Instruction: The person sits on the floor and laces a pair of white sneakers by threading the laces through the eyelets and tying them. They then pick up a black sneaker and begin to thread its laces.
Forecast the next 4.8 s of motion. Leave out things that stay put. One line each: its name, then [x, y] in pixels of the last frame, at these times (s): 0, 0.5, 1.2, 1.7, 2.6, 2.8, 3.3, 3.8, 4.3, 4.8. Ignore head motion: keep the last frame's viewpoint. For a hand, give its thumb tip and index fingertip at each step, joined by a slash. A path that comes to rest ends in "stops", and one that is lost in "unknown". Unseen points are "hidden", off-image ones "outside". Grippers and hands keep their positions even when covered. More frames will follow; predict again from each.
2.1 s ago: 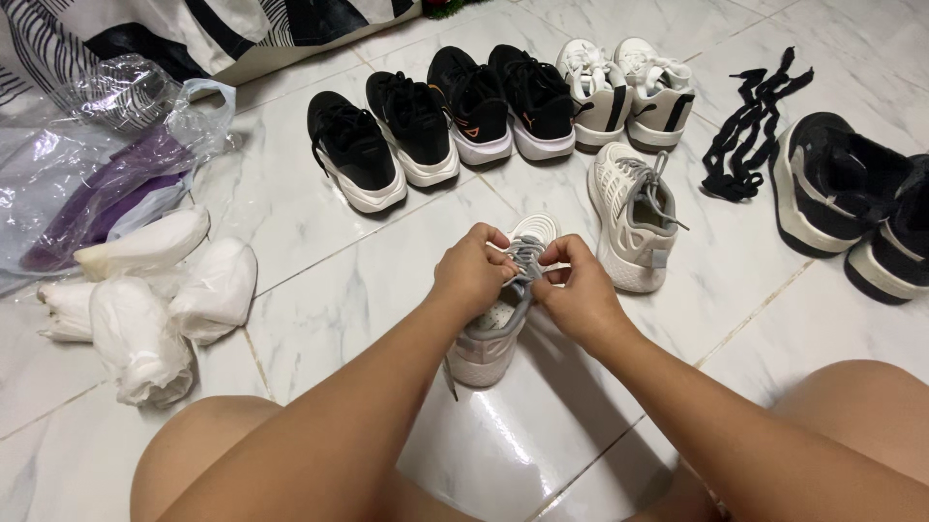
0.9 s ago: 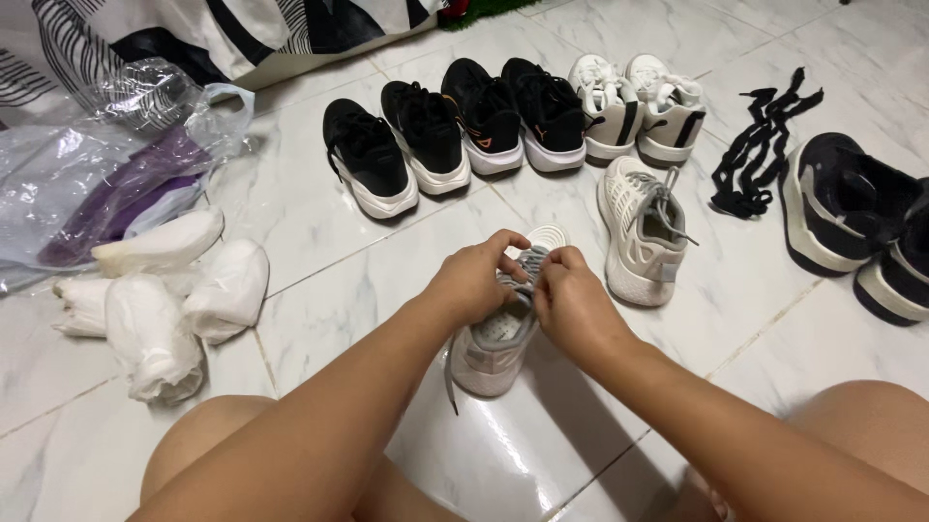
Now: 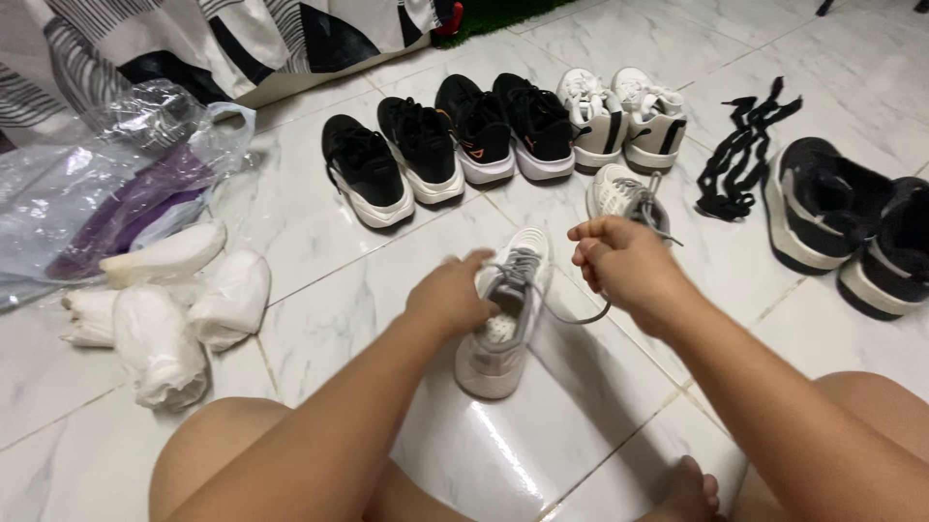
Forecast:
white sneaker with grey laces: [504, 315] [496, 309] [496, 309] [496, 309] [496, 309] [501, 312] [512, 306] [511, 305] [513, 302] [518, 301]
grey shoelace: [544, 294] [538, 234] [526, 227] [461, 246] [498, 269] [509, 275] [511, 265] [510, 258] stops
left hand: [483, 301]/[481, 259] [545, 153]/[523, 195] [523, 201]/[534, 195] [371, 219]/[387, 225] [474, 283]/[443, 247] [502, 298]/[490, 241] [498, 272]/[491, 272] [477, 235]/[490, 254] [502, 239]/[507, 237] [503, 255]/[488, 215]
right hand: [588, 233]/[575, 233] [532, 186]/[531, 180] [543, 193]/[528, 188] [569, 234]/[563, 218] [548, 300]/[558, 263] [520, 304]/[529, 273] [531, 267]/[544, 264] [531, 229]/[533, 248] [522, 232]/[519, 231] [516, 227]/[505, 231]

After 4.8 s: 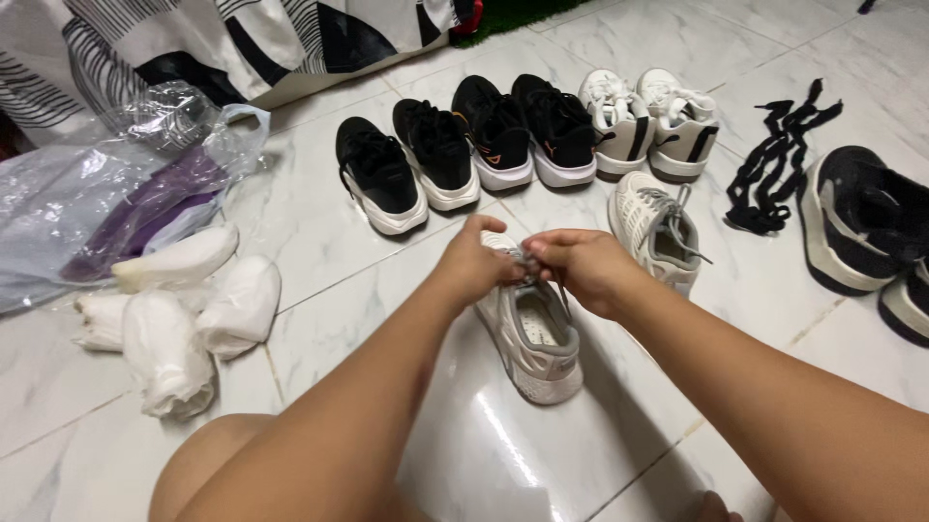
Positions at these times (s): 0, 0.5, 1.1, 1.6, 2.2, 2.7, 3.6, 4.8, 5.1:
white sneaker with grey laces: [531, 322] [522, 323] [524, 320] [538, 287] [623, 243] [637, 258] stops
grey shoelace: [525, 265] [515, 272] [517, 262] [535, 250] [627, 214] [644, 222] stops
black Puma sneaker: [856, 218] [856, 218] [856, 218] [856, 218] [848, 205] [841, 151] [478, 284] [491, 341] [480, 349]
black shoelaces: [772, 162] [772, 162] [772, 162] [772, 162] [772, 162] [772, 162] [752, 149] [657, 248] [608, 300]
left hand: [515, 270]/[501, 227] [508, 257]/[513, 252] [499, 264]/[493, 270] [538, 300]/[508, 271] [603, 238]/[570, 222] [585, 220]/[565, 211] [467, 314]/[448, 268] [474, 356]/[475, 294] [540, 293]/[522, 222]
right hand: [529, 241]/[518, 244] [521, 261]/[525, 250] [543, 254]/[558, 247] [681, 245]/[706, 238] [830, 214]/[857, 215] [810, 221]/[841, 194] [724, 220]/[730, 192] unknown

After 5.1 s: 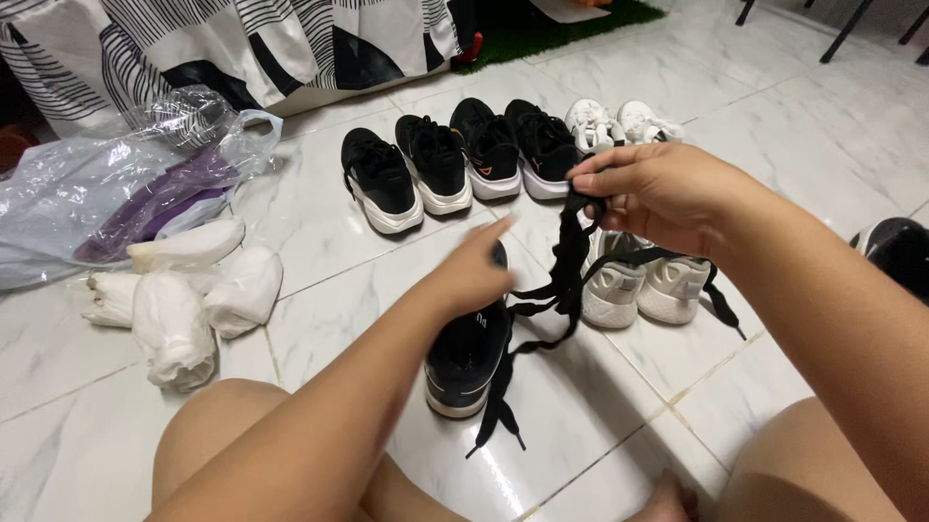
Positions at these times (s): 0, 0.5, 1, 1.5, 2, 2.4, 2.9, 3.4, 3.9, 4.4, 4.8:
white sneaker with grey laces: [672, 276] [672, 276] [672, 276] [672, 276] [672, 276] [684, 243] [697, 245] stops
black Puma sneaker: [894, 254] [894, 254] [874, 271] [779, 127] [554, 248] [561, 264] stops
black shoelaces: [569, 276] [589, 305] [563, 340] [544, 314] [502, 330] [490, 325] [503, 327] [508, 267] [540, 273] [624, 361] [585, 362]
left hand: [517, 278]/[505, 219] [587, 212]/[586, 225] [608, 272]/[588, 289] [520, 271]/[496, 222] [441, 335]/[419, 277] [437, 323]/[417, 289] [448, 328]/[410, 280] [459, 174]/[472, 177] [507, 155]/[514, 153] [459, 288]/[467, 292] [474, 219]/[481, 209]
right hand: [585, 175]/[572, 174] [788, 207]/[816, 195] [842, 330]/[869, 306] [764, 219]/[790, 190] [572, 325]/[562, 294] [663, 259]/[709, 252] [674, 252]/[702, 223] [498, 334]/[492, 328] [514, 315]/[514, 303] [629, 320]/[628, 293] [567, 180]/[563, 186]

